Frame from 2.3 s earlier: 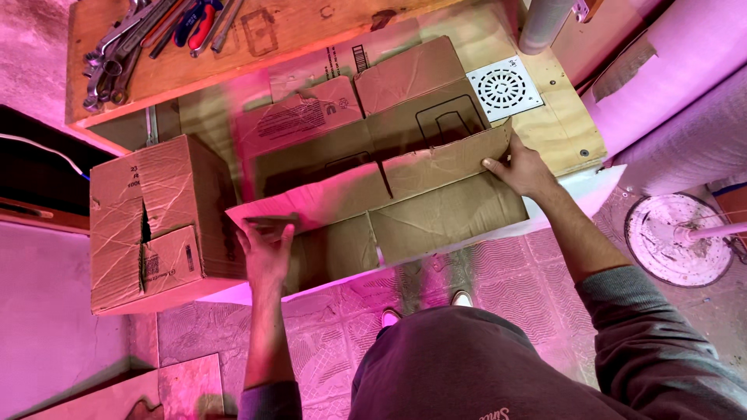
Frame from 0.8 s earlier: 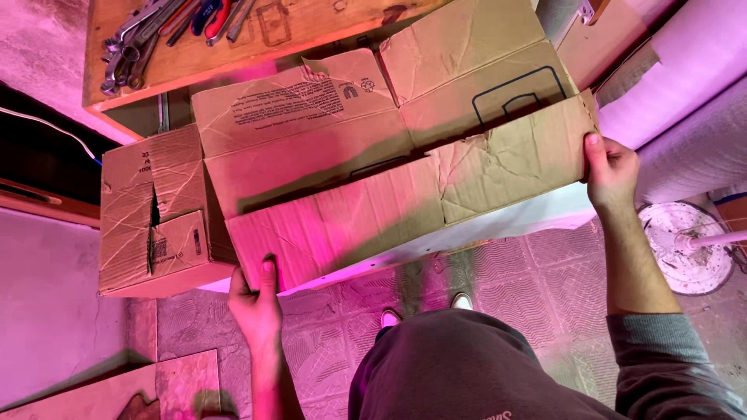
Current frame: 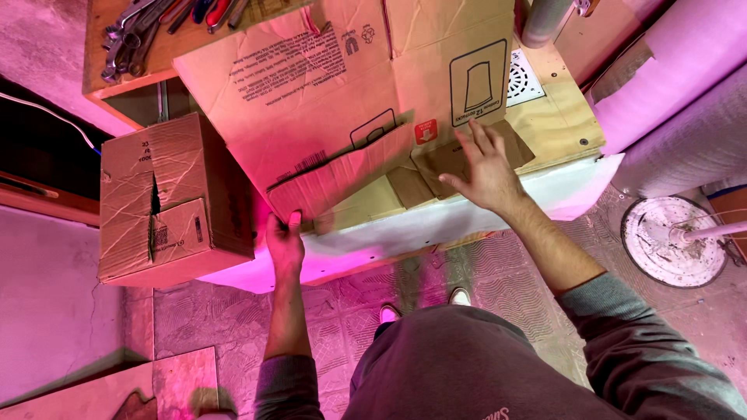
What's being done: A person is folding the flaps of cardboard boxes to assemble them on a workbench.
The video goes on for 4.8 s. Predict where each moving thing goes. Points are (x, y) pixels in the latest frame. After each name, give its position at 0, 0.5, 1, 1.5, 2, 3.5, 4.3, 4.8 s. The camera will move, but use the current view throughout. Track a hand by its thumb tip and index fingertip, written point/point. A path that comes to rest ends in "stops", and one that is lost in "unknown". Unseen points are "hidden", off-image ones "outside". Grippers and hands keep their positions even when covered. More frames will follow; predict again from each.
large brown Cartocor cardboard box: (362, 105) (370, 102) (385, 105) (392, 104) (405, 131) (428, 144) (432, 146) (420, 127)
left hand: (297, 211)/(291, 217) (289, 196)/(243, 170) (309, 241)/(287, 200) (323, 113)/(271, 71) (372, 129)/(352, 105) (315, 230)/(319, 224) (351, 252)/(351, 244) (347, 236)/(351, 229)
right hand: (439, 179)/(457, 133) (420, 120)/(442, 68) (427, 26)/outside (476, 69)/(461, 74) (497, 180)/(491, 133) (623, 99)/(570, 95) outside outside

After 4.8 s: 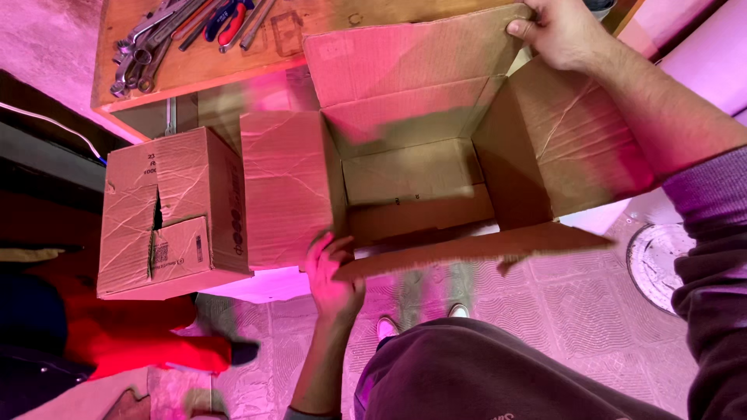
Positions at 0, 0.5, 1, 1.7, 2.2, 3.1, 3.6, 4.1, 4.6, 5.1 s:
large brown Cartocor cardboard box: (426, 157) (431, 154) (426, 151) (443, 153) (440, 162) (448, 159) (433, 174) (439, 173) (433, 177) (433, 175)
left hand: (346, 265)/(349, 258) (363, 238)/(332, 224) (346, 241)/(294, 233) (384, 251)/(355, 223) (399, 251)/(382, 225) (529, 133)/(581, 88) (527, 135)/(524, 122) (487, 120)/(513, 123) (474, 141)/(503, 142) (422, 177)/(420, 143)
right hand: (511, 27)/(514, 27) (511, 30)/(525, 25) (510, 31)/(523, 22) (511, 26)/(524, 17) (508, 82)/(495, 71) (465, 249)/(446, 182) (472, 246)/(438, 168) (454, 203)/(442, 181) (471, 243)/(443, 190) (442, 215)/(437, 149)

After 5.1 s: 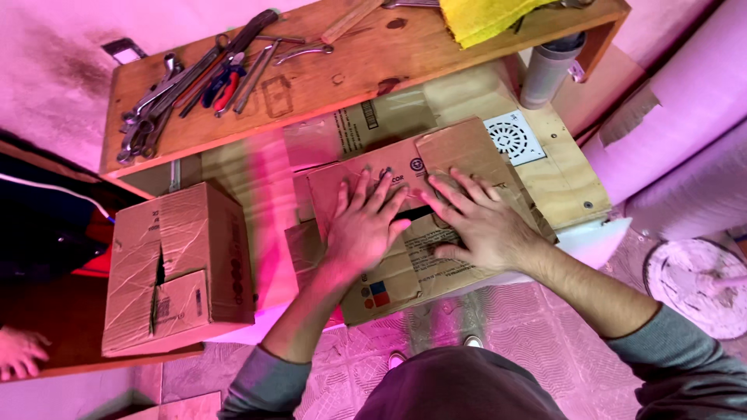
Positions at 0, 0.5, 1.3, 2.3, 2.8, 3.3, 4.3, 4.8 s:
large brown Cartocor cardboard box: (420, 219) (426, 226) (451, 245) (405, 226) (424, 224) (400, 198) (391, 212) (398, 232)
left hand: (411, 221)/(407, 188) (352, 258)/(308, 236) (354, 364)/(308, 305) (301, 280)/(286, 255) (340, 374)/(283, 302) (350, 304)/(333, 290) (360, 305)/(293, 252) (344, 307)/(342, 291)
right hand: (430, 259)/(421, 195) (477, 198)/(510, 151) (570, 294)/(575, 248) (519, 214)/(491, 187) (544, 310)/(544, 239) (471, 270)/(484, 246) (548, 201)/(504, 192) (482, 166)/(470, 153)

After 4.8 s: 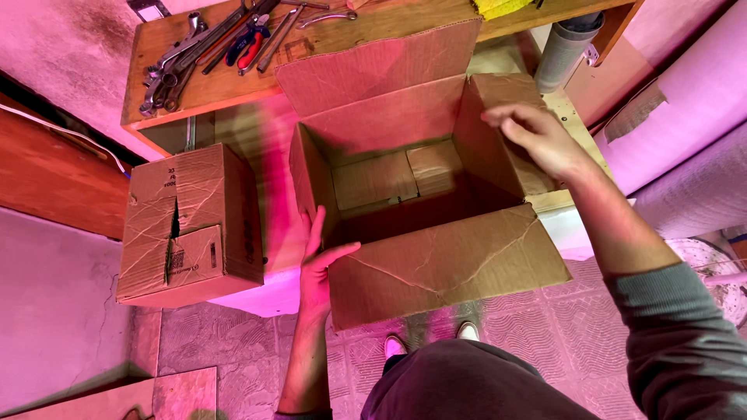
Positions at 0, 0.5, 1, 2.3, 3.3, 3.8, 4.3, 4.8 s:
large brown Cartocor cardboard box: (414, 187) (413, 181) (408, 152) (414, 151) (422, 157) (442, 171) (415, 173) (410, 174)
left hand: (357, 258)/(356, 241) (344, 250)/(355, 244) (345, 224)/(308, 212) (383, 228)/(361, 212) (484, 123)/(492, 101) (526, 158)/(589, 116) (494, 119)/(497, 128) (456, 121)/(490, 143)
right hand: (499, 124)/(487, 114) (466, 51)/(460, 60) (470, 53)/(482, 73) (483, 50)/(469, 71) (382, 210)/(394, 157) (394, 221)/(407, 163) (395, 237)/(411, 180) (406, 211)/(407, 176)

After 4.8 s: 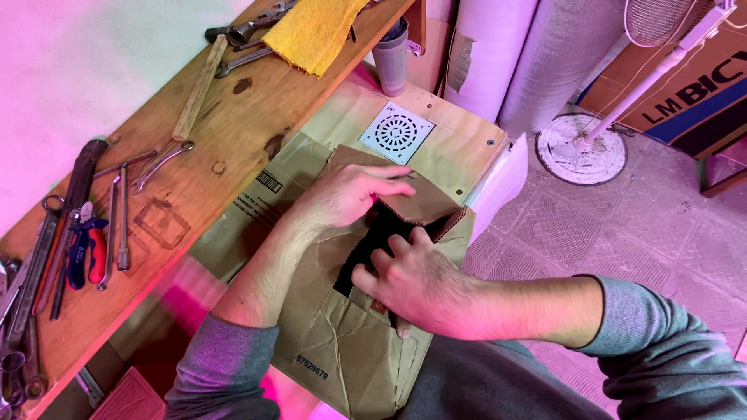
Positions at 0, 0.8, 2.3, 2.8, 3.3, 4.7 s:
large brown Cartocor cardboard box: (368, 268) (372, 277) (397, 275) (332, 239) (354, 250) (330, 267)
left hand: (370, 192)/(416, 191) (361, 226)/(409, 201) (351, 385)/(262, 394) (347, 364)/(305, 380) (315, 401)/outside (360, 400)/(292, 412)
right hand: (390, 304)/(366, 272) (397, 338)/(392, 276) (474, 217)/(442, 142) (437, 255)/(435, 213) (463, 188)/(429, 151) (441, 296)/(428, 235)

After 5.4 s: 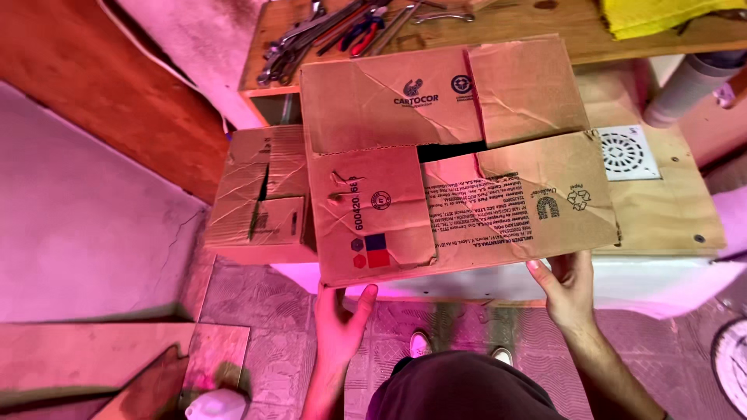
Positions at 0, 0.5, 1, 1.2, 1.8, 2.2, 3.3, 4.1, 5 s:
large brown Cartocor cardboard box: (455, 163) (242, 165) (215, 154) (215, 154) (246, 157) (255, 165) stops
flattened Okey cardboard box: (479, 173) (479, 173) (479, 173) (479, 173) (479, 173) (479, 173) (480, 195) (486, 197) (516, 200)
left hand: (370, 288)/(356, 269) (296, 319)/(212, 322) (310, 250)/(253, 239) (306, 255)/(253, 243) (215, 254)/(191, 251) (208, 268)/(187, 264) (387, 221)/(394, 223) (435, 257)/(427, 244) (450, 227)/(433, 198)
right hand: (532, 264)/(559, 228) (371, 173)/(378, 132) (304, 135)/(318, 100) (316, 181)/(323, 151) (328, 142)/(328, 123) (353, 155)/(353, 139) (564, 235)/(575, 246) (609, 211)/(589, 207) (567, 275)/(558, 289)

